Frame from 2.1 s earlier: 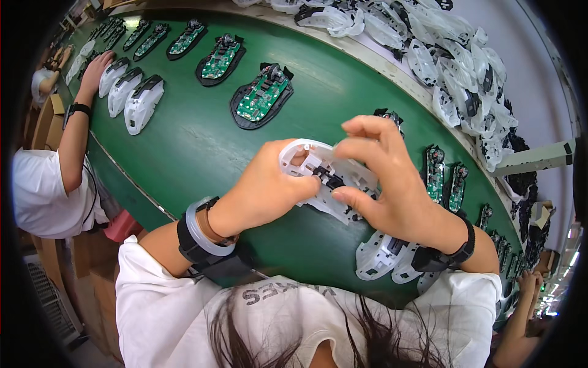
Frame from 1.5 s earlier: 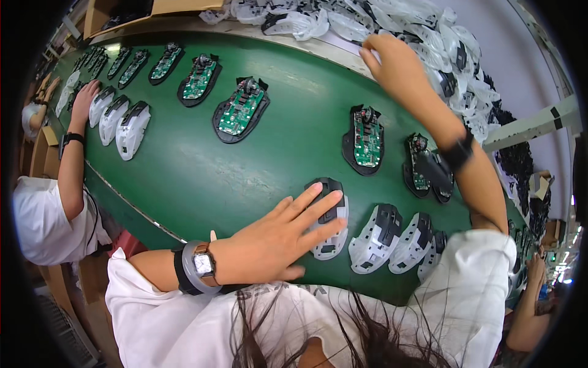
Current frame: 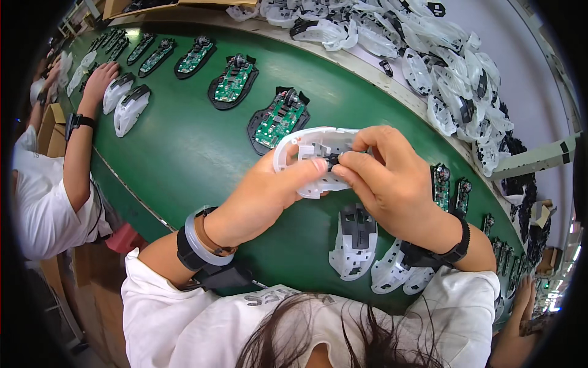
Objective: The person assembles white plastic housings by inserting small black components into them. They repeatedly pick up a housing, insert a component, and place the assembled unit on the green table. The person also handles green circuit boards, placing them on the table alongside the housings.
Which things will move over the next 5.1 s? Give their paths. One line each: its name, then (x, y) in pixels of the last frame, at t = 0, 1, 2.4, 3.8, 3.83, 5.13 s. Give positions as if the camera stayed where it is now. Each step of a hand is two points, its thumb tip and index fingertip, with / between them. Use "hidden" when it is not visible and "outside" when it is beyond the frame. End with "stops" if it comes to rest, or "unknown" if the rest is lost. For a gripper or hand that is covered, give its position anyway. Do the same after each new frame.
white mouse housing: (317, 161) (306, 169) (334, 264) stops
white mouse housing: hidden hidden (332, 134) (290, 159) (290, 160) (278, 177)
small black component: (331, 160) (314, 169) hidden hidden hidden hidden
small black component: (386, 67) (386, 67) (386, 67) (287, 157) (284, 158) hidden
left hand: (322, 164)/(332, 140) (310, 182)/(325, 136) (300, 132)/(327, 129) (290, 171)/(301, 131) (290, 172)/(302, 132) (285, 191)/(298, 162)
right hand: (347, 173)/(356, 164) (345, 194)/(347, 181) (362, 172)/(369, 142) (326, 175)/(325, 165) (324, 177)/(323, 167) (302, 204)/(282, 190)

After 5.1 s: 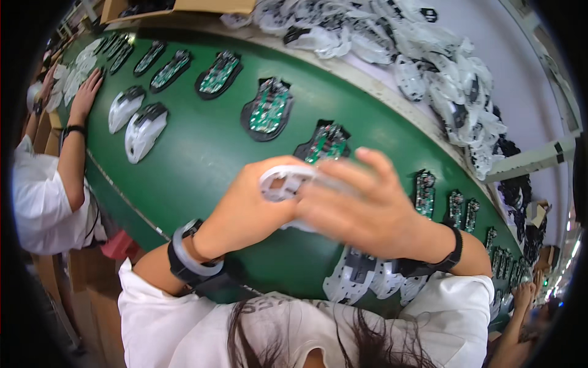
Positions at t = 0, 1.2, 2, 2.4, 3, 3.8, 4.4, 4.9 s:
white mouse housing: (301, 193) (340, 260) (316, 243) hidden hidden (348, 259) (338, 274) (352, 255)
bunch of small black components: hidden hidden hidden (512, 177) (532, 175) (517, 214) (452, 113) (430, 98)
left hand: (307, 205)/(316, 178) (314, 247)/(323, 204) (297, 245)/(288, 220) (270, 250)/(256, 213) (283, 251)/(266, 216) (318, 256)/(323, 226) (330, 264)/(343, 231) (392, 54)/(397, 45)
right hand: (323, 216)/(310, 206) (484, 256)/(495, 255) (519, 181)/(525, 192) (510, 168)/(521, 179) (483, 160)/(483, 154) (518, 203)/(522, 203) (443, 92)/(441, 92) (418, 90)/(418, 90)

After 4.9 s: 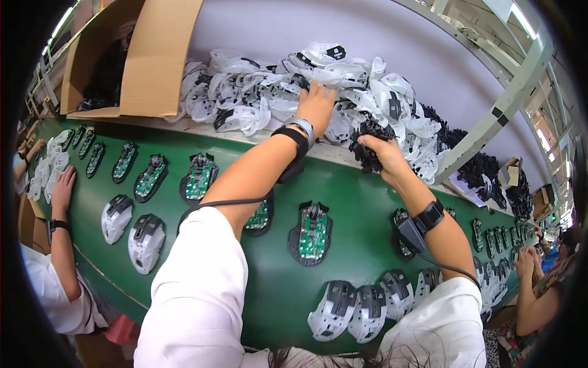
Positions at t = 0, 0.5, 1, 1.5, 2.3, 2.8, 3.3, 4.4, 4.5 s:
white mouse housing: hidden (264, 144) (264, 144) (264, 144) (269, 230) (274, 238) (261, 256) (296, 306) (296, 306)
white mouse housing: (146, 243) (146, 243) (146, 243) (146, 243) (146, 243) (146, 243) (146, 243) (216, 256) (236, 255)
bunch of small black components: (370, 145) (333, 131) (342, 144) stops
small black component: hidden hidden hidden (315, 166) (280, 232) (284, 231) hidden hidden hidden
small black component: hidden hidden hidden hidden hidden hidden hidden (303, 256) (293, 267)
left hand: (328, 109)/(330, 99) (283, 110)/(285, 108) (243, 105)/(251, 98) (234, 184)/(242, 171) (260, 214)/(272, 195) (272, 240)/(272, 206) (268, 256)/(274, 232) (195, 257)/(202, 227) (212, 247)/(231, 226)
right hand: (359, 139)/(359, 138) (327, 137)/(342, 110) (289, 134)/(287, 129) (322, 171)/(317, 158) (301, 237)/(299, 230) (297, 241)/(300, 232) (280, 262)/(277, 249) (324, 256)/(324, 243) (315, 266)/(315, 254)

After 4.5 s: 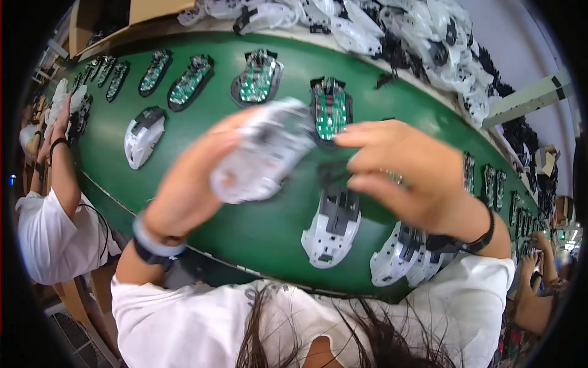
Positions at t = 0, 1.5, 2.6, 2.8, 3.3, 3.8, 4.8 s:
white mouse housing: (263, 152) (302, 165) (293, 169) (260, 186) (350, 237) stops
white mouse housing: (144, 137) (144, 137) (144, 137) (144, 137) (144, 137) (162, 138) (294, 145)
small black component: (334, 173) (307, 161) (284, 157) hidden hidden hidden hidden
small black component: hidden hidden hidden hidden hidden (388, 88) (292, 142)
left hand: (233, 139)/(261, 117) (292, 167)/(305, 134) (280, 174)/(301, 145) (275, 190)/(292, 148) (166, 165)/(153, 105) (129, 128)/(179, 108) (292, 151)/(305, 108)
right hand: (362, 176)/(366, 159) (318, 183)/(323, 136) (315, 183)/(288, 159) (315, 209)/(290, 192) (413, 94)/(405, 85) (401, 86)/(396, 70) (314, 156)/(300, 133)

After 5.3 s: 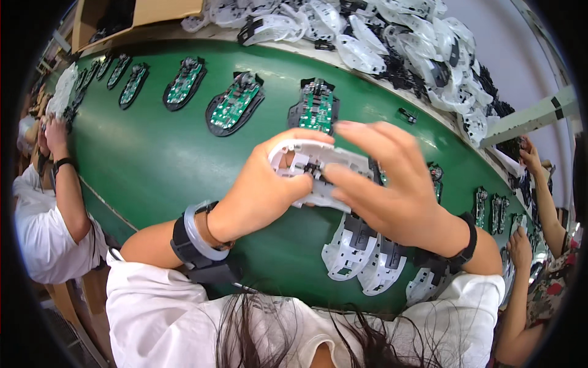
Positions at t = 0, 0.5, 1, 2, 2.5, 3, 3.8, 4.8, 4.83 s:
white mouse housing: (320, 173) (287, 189) (311, 240) (311, 240) (316, 239) (325, 242) stops
white mouse housing: hidden hidden hidden hidden (179, 202) (179, 202) (179, 202) (287, 159) (283, 166)
small black component: (407, 115) (407, 115) (411, 116) (405, 156) (389, 209) (351, 237) (381, 215) (304, 165) (305, 166)
left hand: (309, 178)/(326, 142) (304, 196)/(327, 162) (313, 109)/(352, 64) (247, 214)/(256, 158) (324, 272)/(327, 210) (328, 265)/(341, 201) (250, 229)/(271, 142) (280, 187)/(307, 158) (281, 199)/(309, 165)
right hand: (344, 191)/(336, 170) (334, 217)/(318, 203) (416, 124)/(414, 112) (412, 172)/(419, 157) (392, 218)/(399, 199) (357, 254)/(357, 236) (388, 228)/(392, 218) (335, 172)/(342, 147) (331, 166)/(337, 141)

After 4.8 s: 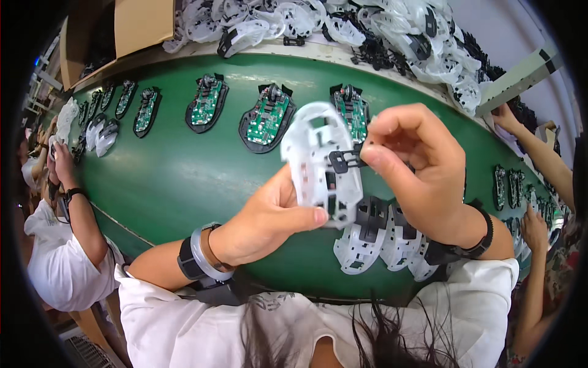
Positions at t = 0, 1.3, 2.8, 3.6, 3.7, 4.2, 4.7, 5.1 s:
white mouse housing: (322, 164) (297, 172) (293, 185) (264, 209) (280, 217) (291, 232) stops
white mouse housing: hidden hidden hidden hidden hidden (440, 63) (487, 46) (199, 111)
small black component: (345, 160) (307, 172) (295, 189) hidden hidden hidden hidden hidden
left hand: (327, 196)/(340, 161) (307, 184)/(301, 132) (281, 195)/(306, 161) (281, 211)/(291, 179) (279, 230)/(294, 196) (227, 180)/(227, 129) (217, 123)/(258, 127) (199, 116)/(231, 102)
right hand: (368, 157)/(372, 133) (324, 184)/(310, 152) (310, 201)/(306, 136) (302, 242)/(273, 229) (331, 257)/(306, 254) (440, 66)/(436, 56) (493, 45)/(493, 38) (321, 43)/(319, 37)

